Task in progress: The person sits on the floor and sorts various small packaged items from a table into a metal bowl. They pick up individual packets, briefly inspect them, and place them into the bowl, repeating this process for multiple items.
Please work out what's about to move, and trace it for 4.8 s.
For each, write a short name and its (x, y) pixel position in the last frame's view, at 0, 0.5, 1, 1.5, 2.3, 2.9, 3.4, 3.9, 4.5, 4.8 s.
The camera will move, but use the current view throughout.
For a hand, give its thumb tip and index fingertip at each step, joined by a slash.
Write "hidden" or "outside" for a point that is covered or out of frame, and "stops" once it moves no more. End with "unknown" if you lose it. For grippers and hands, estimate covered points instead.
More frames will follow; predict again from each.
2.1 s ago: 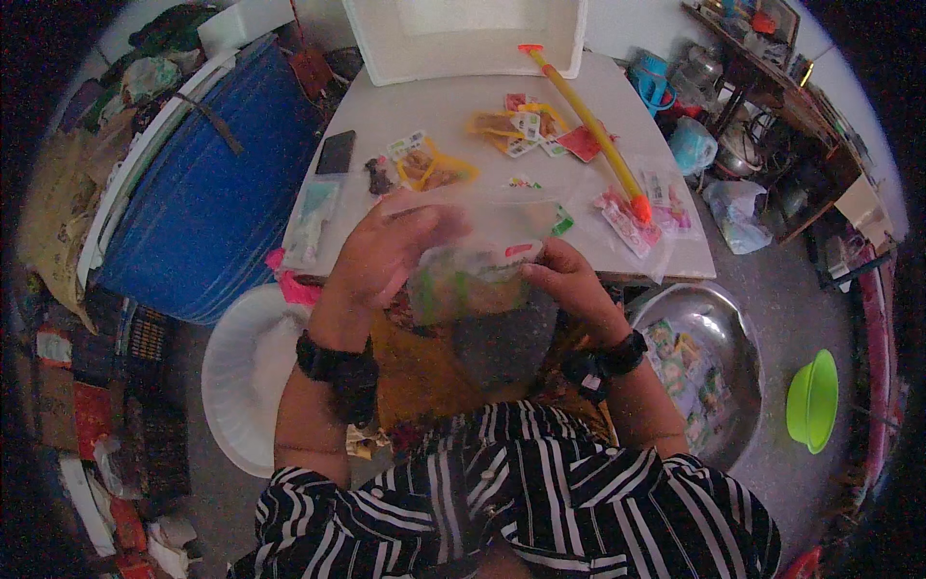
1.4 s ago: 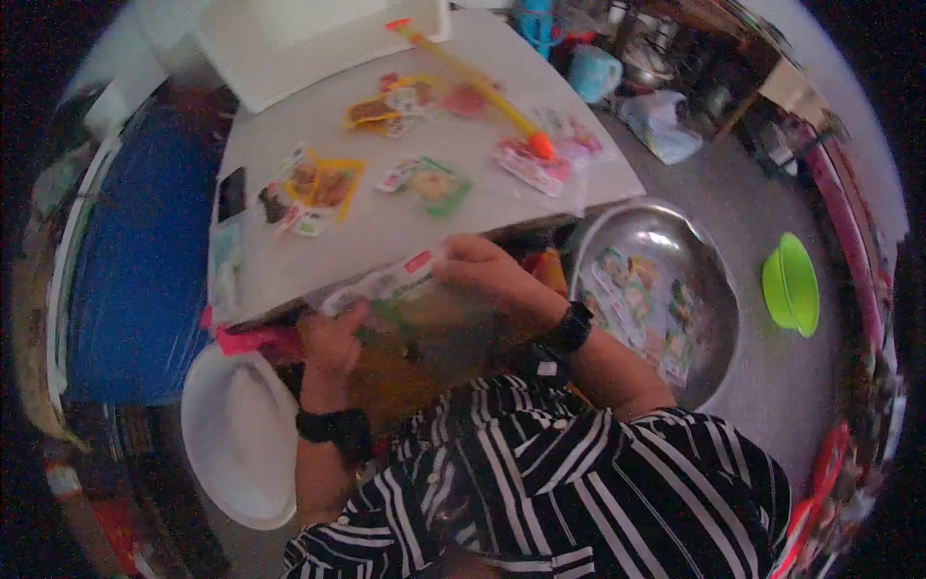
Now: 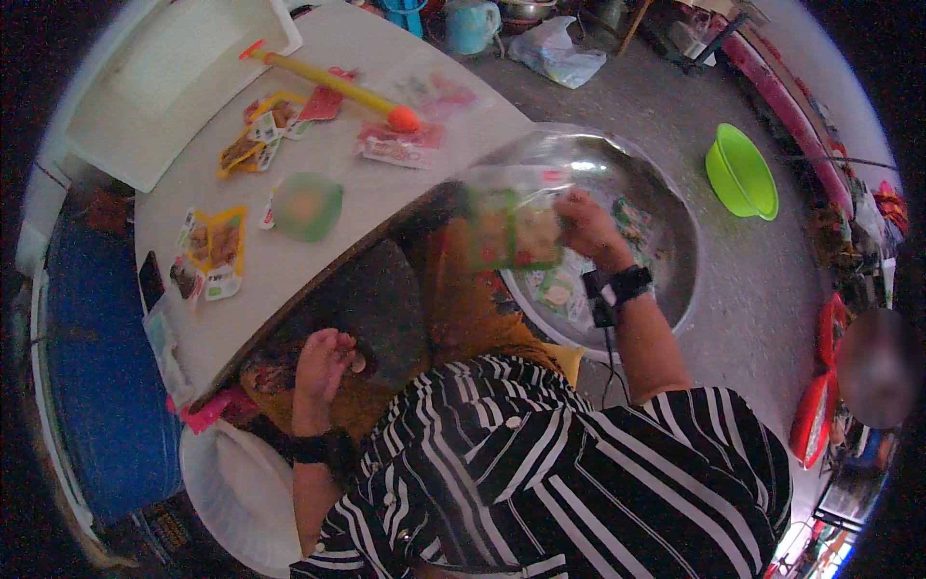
clear bag of green snack packets: (515, 220) (579, 292) (607, 272) (578, 263) hidden hidden hidden hidden hidden hidden
clear plastic bag: hidden hidden hidden hidden (247, 467) (251, 465) (244, 462) (202, 354) (244, 318) (247, 300)
left hand: (328, 338)/(332, 331) (335, 353)/(336, 348) (335, 350)/(336, 346) (313, 366)/(316, 359) (259, 475)/(260, 475) (272, 482)/(274, 484) (254, 488)/(254, 489) (231, 379)/(219, 370) (289, 334)/(286, 324) (281, 335)/(278, 328)
right hand: (561, 204)/(553, 199) (605, 301)/(607, 294) (617, 293)/(626, 289) (538, 237)/(536, 235) (480, 226)/(476, 218) (470, 235)/(471, 233) (471, 238)/(471, 233) (362, 266)/(360, 259) (298, 279)/(299, 274) (291, 255)/(293, 249)

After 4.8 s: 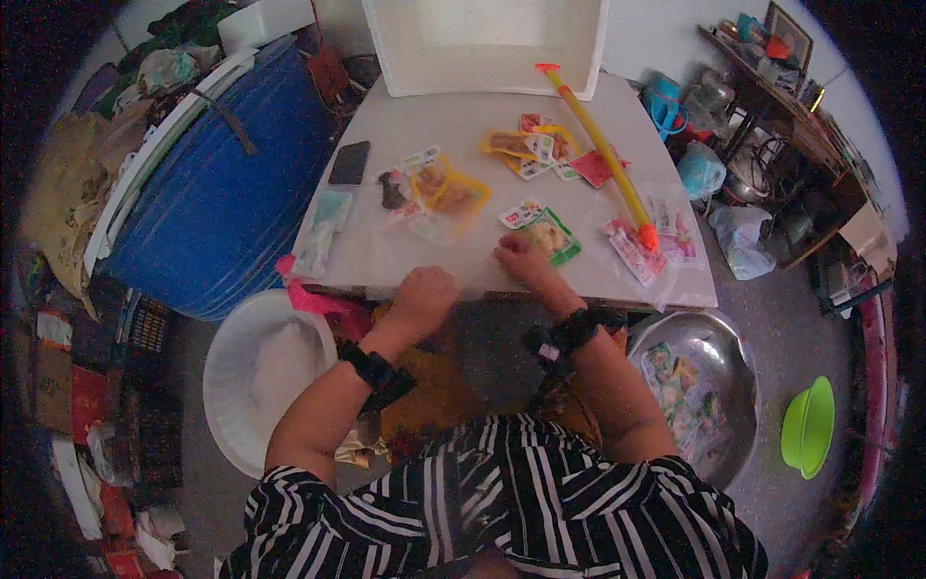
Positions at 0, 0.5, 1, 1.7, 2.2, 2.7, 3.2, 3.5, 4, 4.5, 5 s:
clear plastic bag: (441, 253) (430, 250) (427, 259) (435, 264) (435, 264) (435, 262) (404, 245) (399, 242) (430, 230) (438, 231) (443, 231)
yellow snack packet: (451, 204) (451, 204) (451, 204) (451, 204) (451, 204) (451, 204) (451, 204) (458, 193) (492, 230) (502, 242) (505, 238)
left hand: (448, 301)/(450, 294) (443, 293)/(444, 290) (467, 249)/(462, 249) (469, 248)/(472, 251) (473, 256)/(473, 256) (477, 255)/(468, 253) (418, 249)/(411, 245) (419, 248)/(413, 246) (454, 245)/(446, 244) (472, 253)/(466, 252) (481, 254)/(474, 249)
right hand: (499, 253)/(502, 250) (482, 264)/(481, 256) (472, 258)/(475, 242) (475, 259)/(474, 256) (472, 258)/(475, 255) (478, 278)/(479, 271) (467, 223)/(468, 224) (429, 209)/(443, 194) (480, 256)/(487, 242) (507, 277)/(516, 246) (514, 254)/(519, 238)

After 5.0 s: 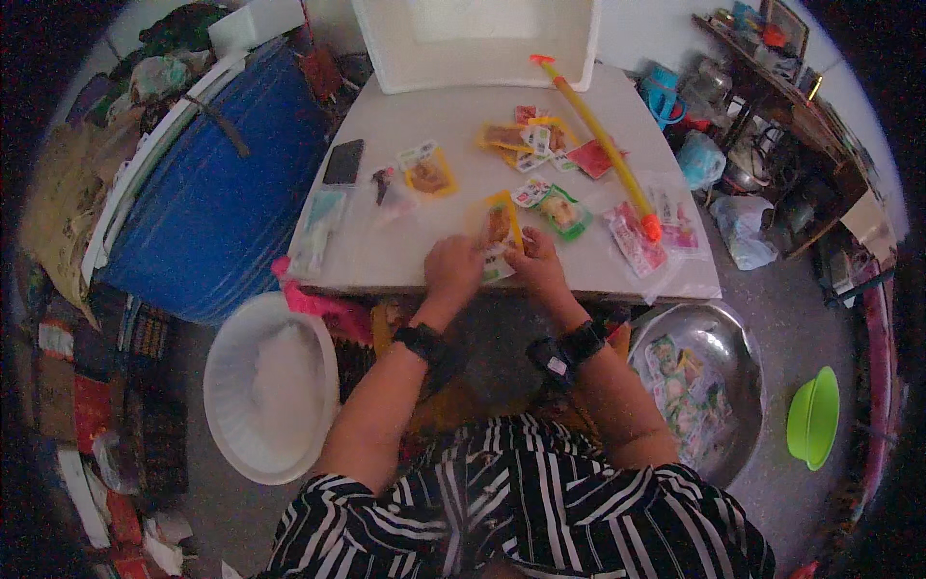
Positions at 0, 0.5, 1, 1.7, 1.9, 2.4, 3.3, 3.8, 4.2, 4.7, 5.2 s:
clear plastic bag: (437, 229) (438, 232) (444, 233) (456, 239) (458, 243) (461, 245) (468, 249) (474, 248) (473, 245) (456, 248) (456, 250)
yellow snack packet: (499, 233) (509, 240) (534, 251) (499, 260) (500, 263) (461, 239) (469, 237) (469, 237) (469, 237) (469, 237) (456, 242)
yellow snack packet: (425, 171) (425, 171) (425, 171) (425, 171) (425, 171) (425, 171) (440, 166) (478, 178) (474, 141) (518, 271) (556, 299)
left hand: (477, 251)/(469, 246) (476, 252)/(470, 252) (481, 255)/(475, 253) (504, 261)/(500, 255) (503, 267)/(499, 260) (508, 260)/(502, 248) (460, 188)/(437, 178) (468, 192)/(466, 180) (461, 159)/(457, 152) (486, 269)/(499, 265) (493, 271)/(483, 259)
right hand: (509, 250)/(514, 233) (529, 247)/(527, 237) (571, 251)/(567, 241) (531, 261)/(528, 255) (544, 269)/(544, 267) (536, 254)/(536, 247) (528, 262)/(530, 253) (525, 261)/(529, 253) (528, 257)/(531, 247) (565, 232)/(552, 223) (592, 311)/(591, 293)

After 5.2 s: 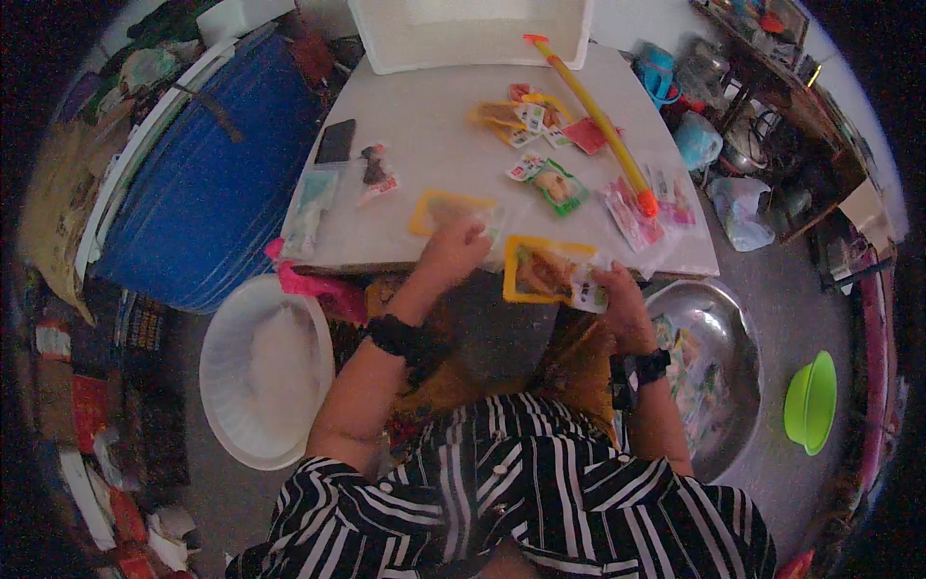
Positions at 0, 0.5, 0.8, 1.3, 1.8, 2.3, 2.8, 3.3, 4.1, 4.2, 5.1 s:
clear plastic bag: (451, 224) (458, 225) (457, 226) (463, 230) (457, 234) (457, 236) (453, 234) (491, 204) (515, 271) (516, 265) (718, 332)
yellow snack packet: (451, 216) (455, 215) (454, 215) (451, 222) (451, 234) (450, 229) (446, 227) (478, 211) (482, 278) (486, 272) (698, 332)
yellow snack packet: (554, 274) (565, 253) (550, 250) (489, 236) (469, 229) (467, 229) (463, 230) (491, 206) (539, 281) (539, 274) (728, 353)
left hand: (489, 245)/(479, 234) (501, 245)/(492, 243) (499, 241)/(490, 244) (506, 250)/(498, 248) (504, 260)/(498, 258) (464, 273)/(468, 260) (441, 258)/(450, 245) (441, 187)/(435, 188) (445, 249)/(454, 234) (437, 250)/(455, 230) (450, 308)/(455, 306)
right hand: (590, 287)/(589, 270) (607, 260)/(599, 249) (588, 253)/(580, 240) (521, 251)/(515, 240) (507, 275)/(505, 269) (489, 273)/(484, 265) (489, 265)/(484, 265) (579, 218)/(574, 212) (545, 262)/(538, 257) (545, 253)/(538, 251) (739, 344)/(730, 338)

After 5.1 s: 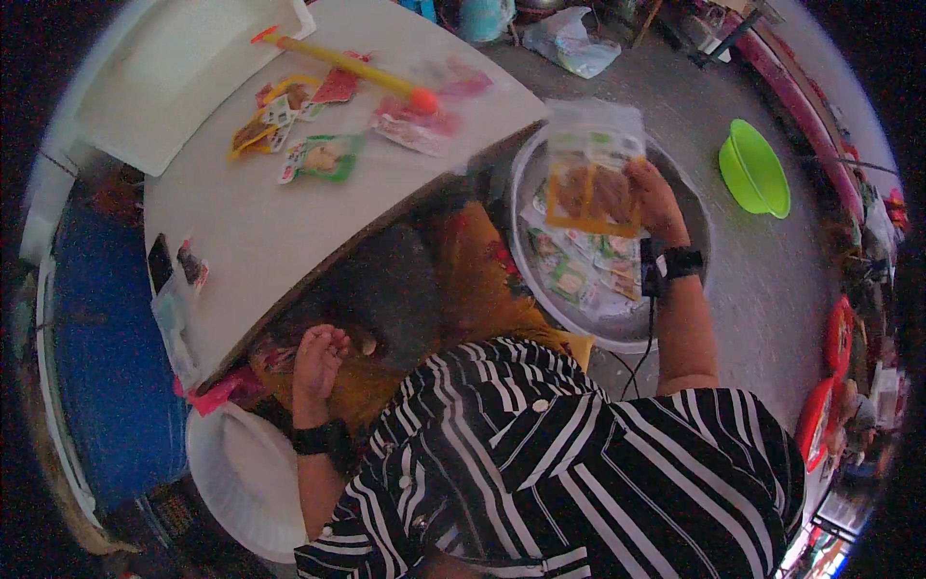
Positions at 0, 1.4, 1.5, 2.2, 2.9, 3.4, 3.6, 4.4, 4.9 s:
clear plastic bag: (595, 171) hidden hidden hidden (552, 203) stops
clear plastic bag: hidden hidden hidden (258, 453) (245, 455) (216, 335) (251, 291) (284, 278) (300, 274)
left hand: (324, 334)/(327, 328) (279, 358)/(283, 353) (271, 362)/(275, 357) (273, 456)/(270, 458) (247, 457)/(250, 466) (238, 343)/(227, 339) (297, 301)/(290, 296) (303, 255)/(299, 254) (310, 240)/(309, 249)
right hand: (629, 167)/(616, 166) (530, 226)/(525, 220) (525, 222)/(518, 214) (479, 210)/(474, 210) (476, 218)/(474, 216) (379, 240)/(375, 239) (337, 220)/(334, 219) (319, 244)/(317, 233) (324, 249)/(321, 246)

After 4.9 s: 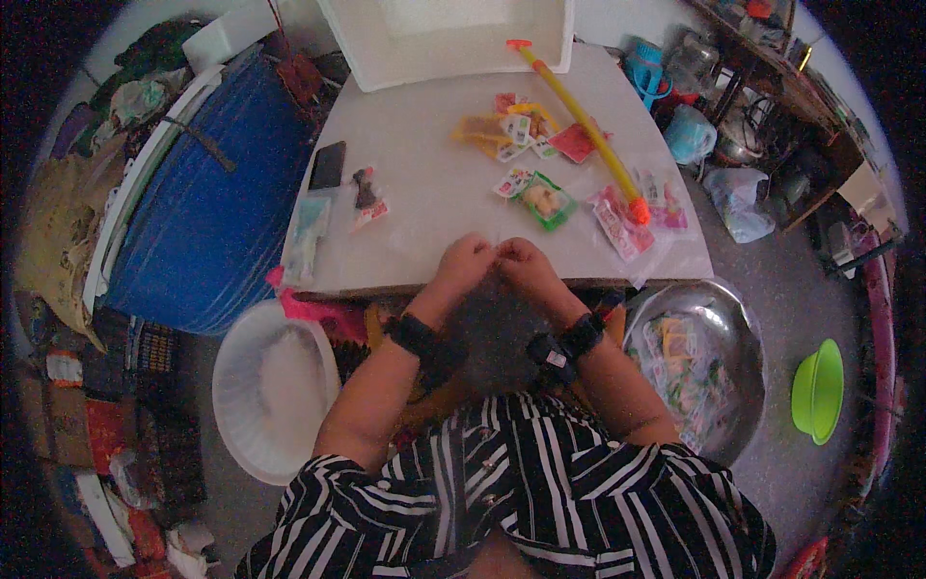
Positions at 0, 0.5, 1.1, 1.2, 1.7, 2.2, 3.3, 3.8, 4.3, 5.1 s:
clear plastic bag: (463, 268) (465, 266) (445, 235) (443, 233) (434, 231) (446, 231) (455, 234) (465, 233) (471, 235) (475, 224)
green snack packets: (537, 197) (537, 197) (537, 197) (538, 191) (541, 210) (542, 235) (535, 253) (538, 255) (526, 257) (485, 225)
left hand: (492, 249)/(484, 254) (495, 250)/(488, 253) (471, 248)/(460, 243) (469, 249)/(458, 246) (460, 244)/(451, 240) (479, 247)/(471, 245) (489, 247)/(485, 247) (503, 254)/(498, 253) (507, 257)/(504, 251) (508, 258)/(505, 248)
right hand: (495, 262)/(493, 259) (498, 263)/(495, 254) (515, 230)/(516, 211) (520, 206)/(523, 187) (503, 205)/(512, 199) (559, 205)/(560, 202) (560, 270)/(554, 254) (565, 265)/(557, 252) (553, 270)/(556, 267) (516, 265)/(516, 259)

